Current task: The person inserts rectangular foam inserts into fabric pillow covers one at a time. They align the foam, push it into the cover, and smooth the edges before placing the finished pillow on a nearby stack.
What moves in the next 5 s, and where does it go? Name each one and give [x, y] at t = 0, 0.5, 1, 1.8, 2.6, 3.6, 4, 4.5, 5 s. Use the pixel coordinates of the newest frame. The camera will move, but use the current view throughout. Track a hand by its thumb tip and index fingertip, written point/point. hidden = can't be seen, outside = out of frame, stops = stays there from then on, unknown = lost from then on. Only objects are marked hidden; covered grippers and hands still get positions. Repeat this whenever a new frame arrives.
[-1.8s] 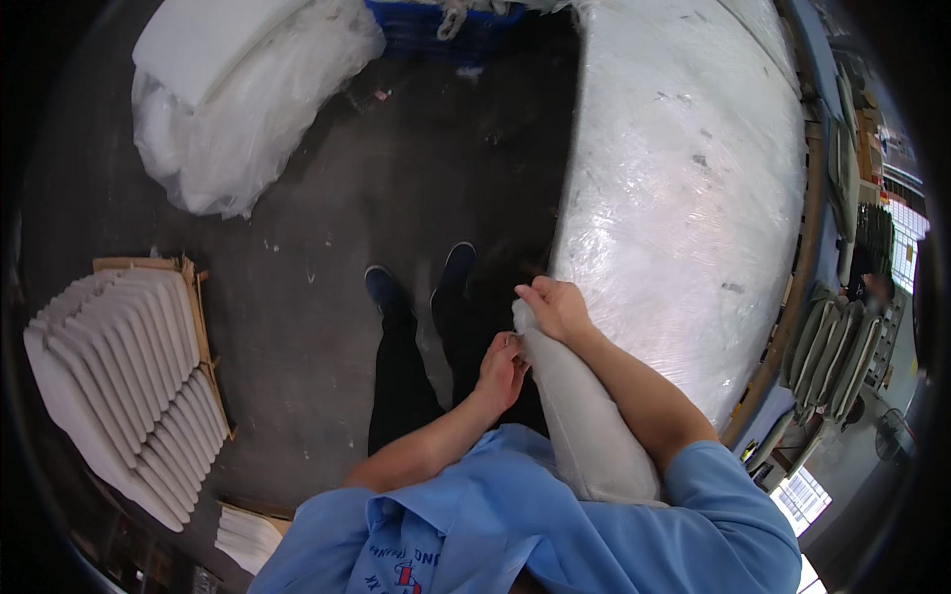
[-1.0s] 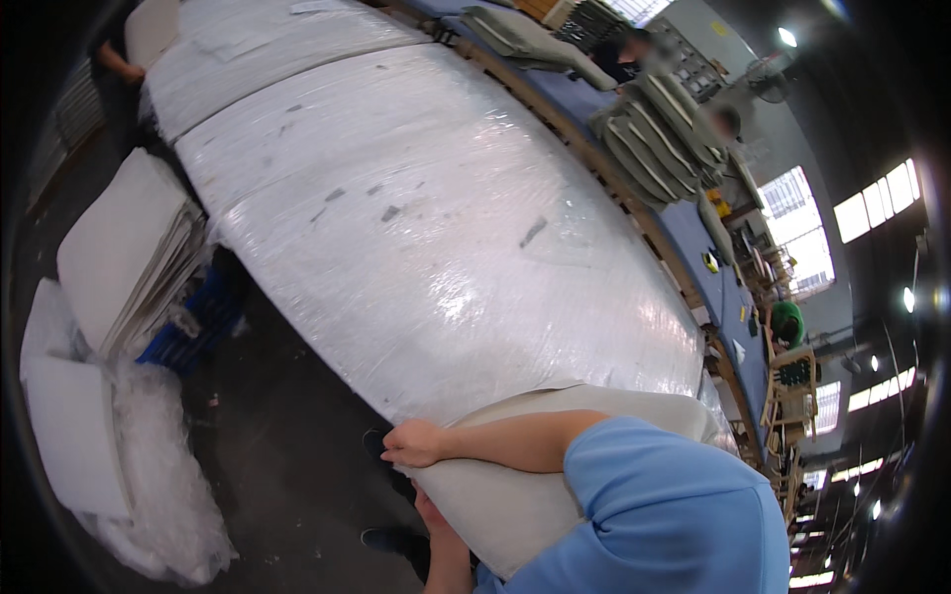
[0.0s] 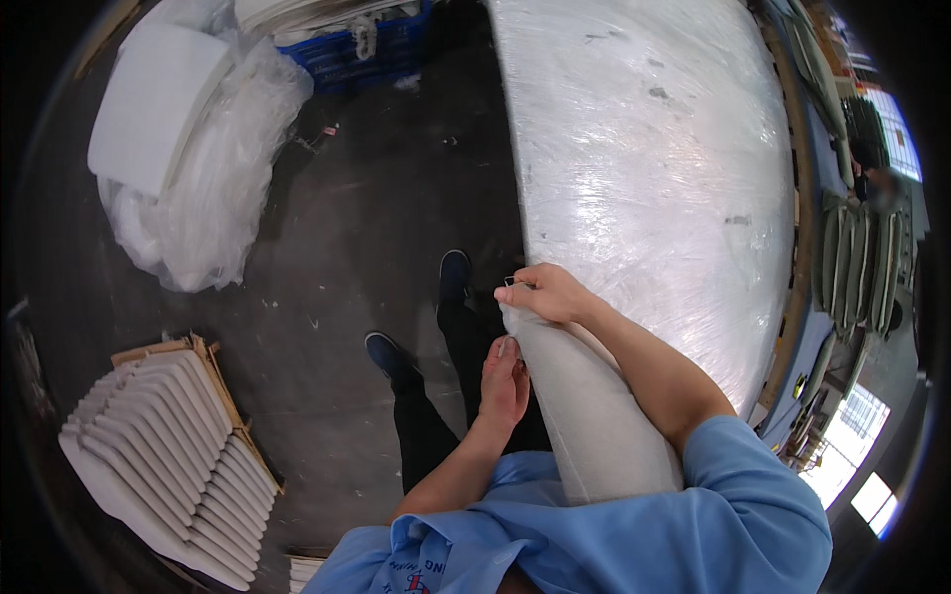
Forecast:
beige fabric-covered cushion: [594, 416] [597, 404] [591, 403] [608, 392] [602, 397] [598, 411] [602, 407] [574, 425] [566, 433]
left hand: [504, 337]/[520, 336] [481, 306]/[511, 317] [476, 275]/[505, 293] [511, 311]/[531, 309] [505, 295]/[521, 295] [469, 340]/[495, 337] [457, 316]/[483, 305] [467, 295]/[491, 302] [466, 283]/[491, 291]
right hand: [499, 291]/[525, 303] [504, 282]/[527, 289] [516, 263]/[533, 275] [528, 294]/[542, 290] [514, 274]/[533, 275] [475, 306]/[487, 306] [469, 313]/[492, 312] [472, 311]/[481, 300] [474, 311]/[477, 303]

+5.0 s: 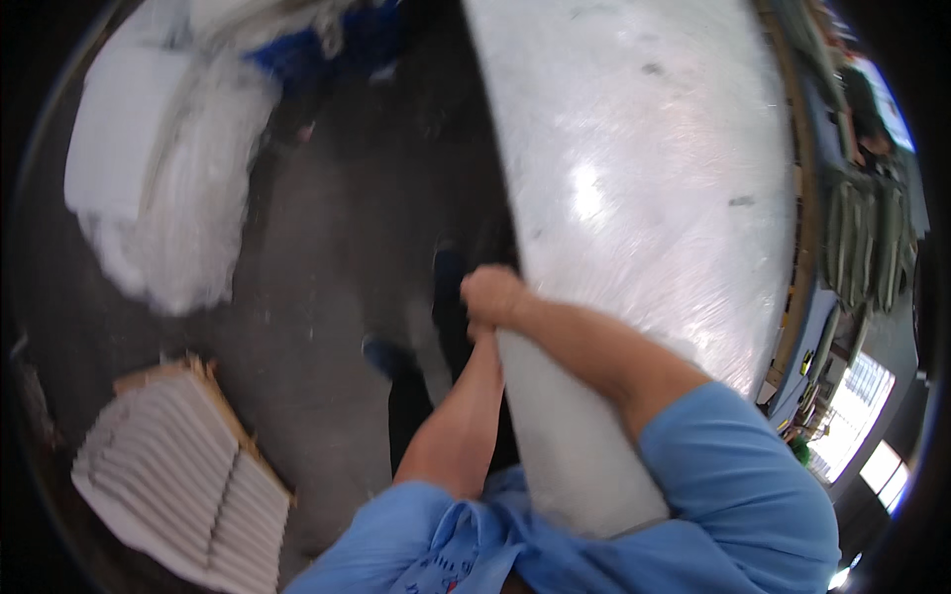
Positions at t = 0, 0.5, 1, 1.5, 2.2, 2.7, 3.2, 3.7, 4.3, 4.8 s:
beige fabric-covered cushion: [576, 438] [649, 398] [666, 376] [634, 389] [623, 411] [613, 423] [642, 441] [615, 448] [626, 446] [535, 412]
left hand: [462, 289]/[490, 294] [451, 269]/[479, 275] [451, 275]/[485, 275] [482, 329]/[527, 319] [498, 316]/[523, 308] [497, 322]/[505, 318] [563, 373]/[557, 342] [625, 290]/[613, 292] [641, 333]/[630, 305] [601, 327]/[590, 279]
right hand: [473, 319]/[475, 310] [464, 302]/[465, 292] [473, 299]/[475, 295] [479, 289]/[490, 288] [457, 293]/[478, 289] [709, 318]/[708, 306] [730, 425]/[705, 415] [654, 494]/[633, 478] [654, 473]/[634, 459] [604, 366]/[604, 354]

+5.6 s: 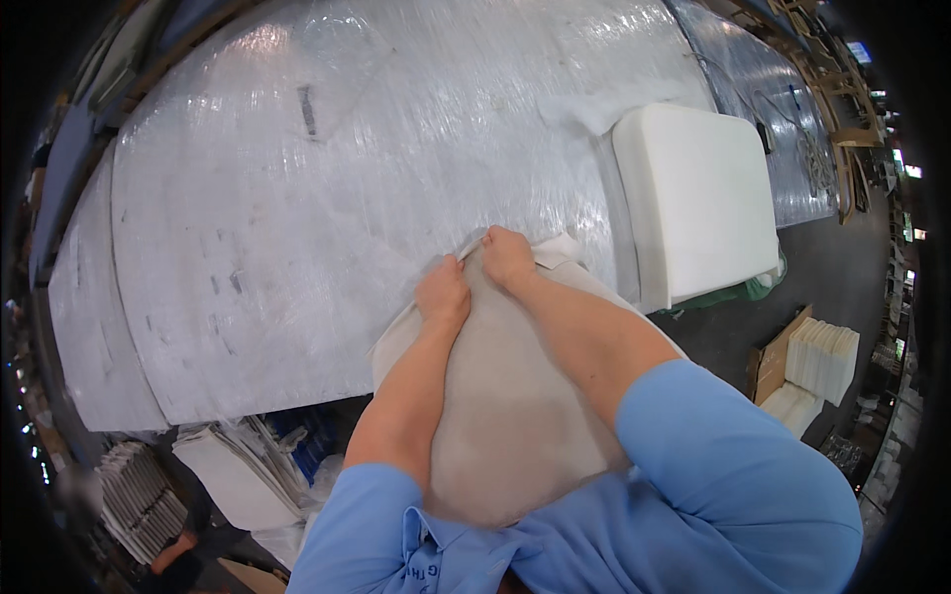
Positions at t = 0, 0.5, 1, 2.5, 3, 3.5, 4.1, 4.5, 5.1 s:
beige fabric-covered cushion: [513, 394] [523, 383] [536, 385] [477, 355] [622, 397] [615, 363] [522, 389] [504, 407] [527, 360]
left hand: [460, 263]/[453, 271] [457, 256]/[450, 265] [455, 262]/[446, 269] [253, 438]/[319, 426] [644, 518]/[697, 453] [501, 377]/[499, 361] [394, 416]/[403, 392] [326, 437]/[331, 412] [439, 275]/[425, 255]
right hand: [486, 236]/[488, 241] [481, 241]/[488, 241] [512, 243]/[512, 241] [602, 292]/[567, 277] [767, 368]/[722, 333] [727, 364]/[710, 332] [654, 415]/[632, 298] [609, 421]/[551, 400] [520, 253]/[505, 236]

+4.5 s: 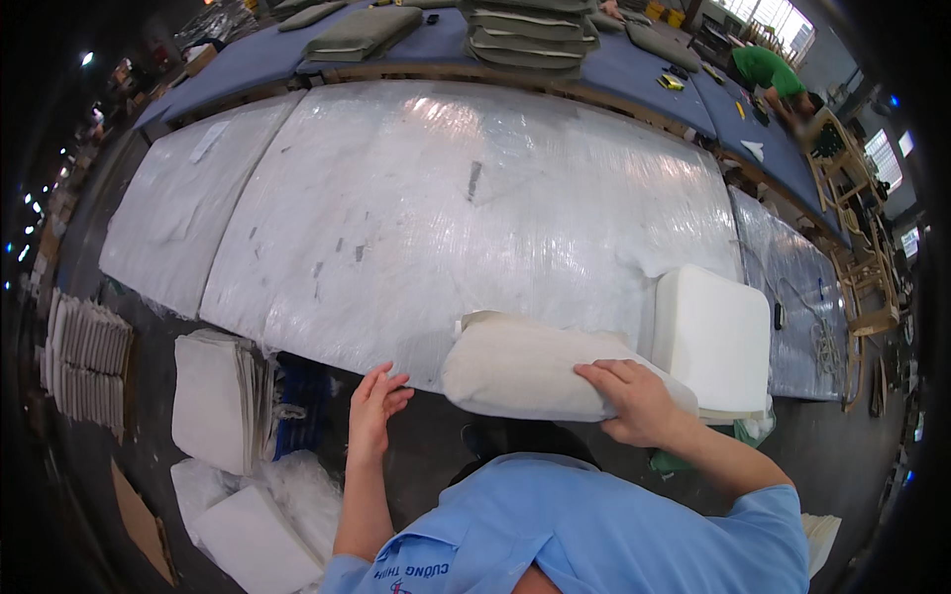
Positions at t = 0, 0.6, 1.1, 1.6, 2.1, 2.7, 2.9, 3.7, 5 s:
beige fabric-covered cushion: [550, 371] [548, 408] [535, 422] [536, 416] [536, 416] [529, 413] [526, 412] [523, 412] [531, 397]
left hand: [384, 371]/[394, 363] [509, 329]/[502, 315] [525, 320]/[517, 325] [528, 306]/[516, 315] [530, 303]/[516, 313] [508, 310]/[497, 314] [508, 307]/[496, 316] [502, 310]/[486, 315] [492, 299]/[480, 313]
right hand: [612, 413]/[584, 366] [575, 324]/[567, 315] [550, 325]/[553, 329] [550, 310]/[549, 314] [550, 318]/[555, 321] [571, 309]/[570, 320] [566, 307]/[565, 318] [582, 320]/[589, 330] [596, 311]/[596, 324]

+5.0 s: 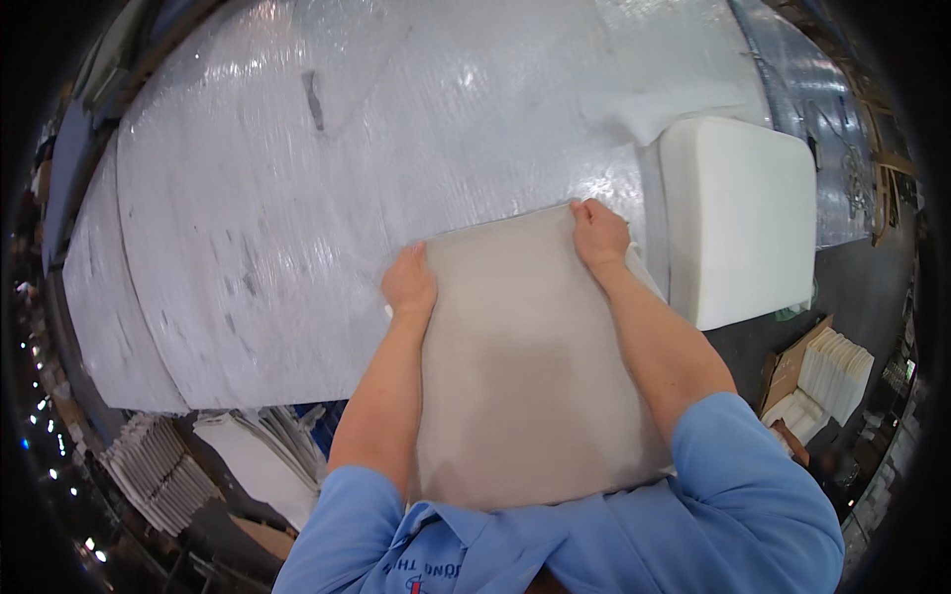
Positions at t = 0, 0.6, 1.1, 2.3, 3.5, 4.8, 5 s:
beige fabric-covered cushion: [520, 359] [521, 350] [525, 351] [502, 439] [516, 473] [524, 366] [538, 348]
left hand: [421, 247]/[418, 262] [423, 238]/[419, 247] [423, 238]/[416, 248] [444, 473]/[434, 458] [496, 493]/[415, 479] [521, 390]/[497, 390] [509, 372]/[496, 370]
right hand: [574, 205]/[578, 217] [571, 194]/[579, 208] [564, 206]/[569, 206] [620, 478]/[593, 418] [606, 452]/[582, 439] [452, 391]/[451, 384] [451, 387]/[454, 378]

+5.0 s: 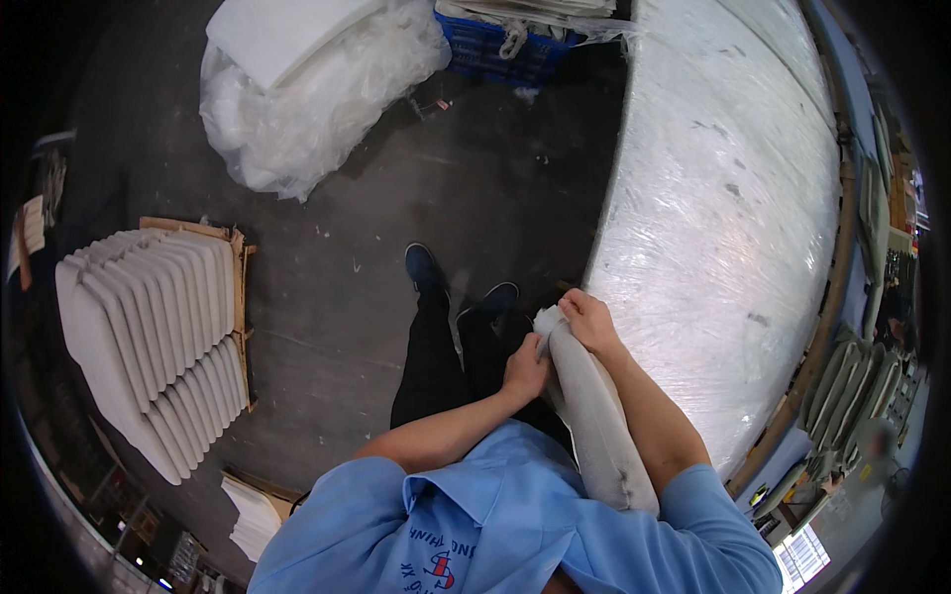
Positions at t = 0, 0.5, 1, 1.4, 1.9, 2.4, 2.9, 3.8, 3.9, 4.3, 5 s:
beige fabric-covered cushion: [597, 416] [579, 419] [575, 437] [575, 427] [571, 439] [580, 430] [584, 428] [573, 446] [576, 440] [590, 417] [584, 430]
left hand: [545, 358]/[540, 338] [515, 345]/[521, 342] [506, 308]/[521, 315] [523, 289]/[533, 309] [510, 336]/[517, 337] [525, 332]/[533, 336] [512, 348]/[520, 352] [521, 320]/[518, 337] [517, 313]/[518, 332] [522, 316]/[554, 323] [517, 339]/[544, 336]
right hand: [560, 300]/[562, 303] [536, 301]/[539, 308] [534, 303]/[550, 314] [552, 305]/[568, 321] [519, 315]/[539, 329] [513, 317]/[530, 320] [511, 318]/[532, 325] [529, 315]/[529, 313] [529, 308]/[530, 307] [518, 301]/[534, 311] [508, 305]/[523, 316]

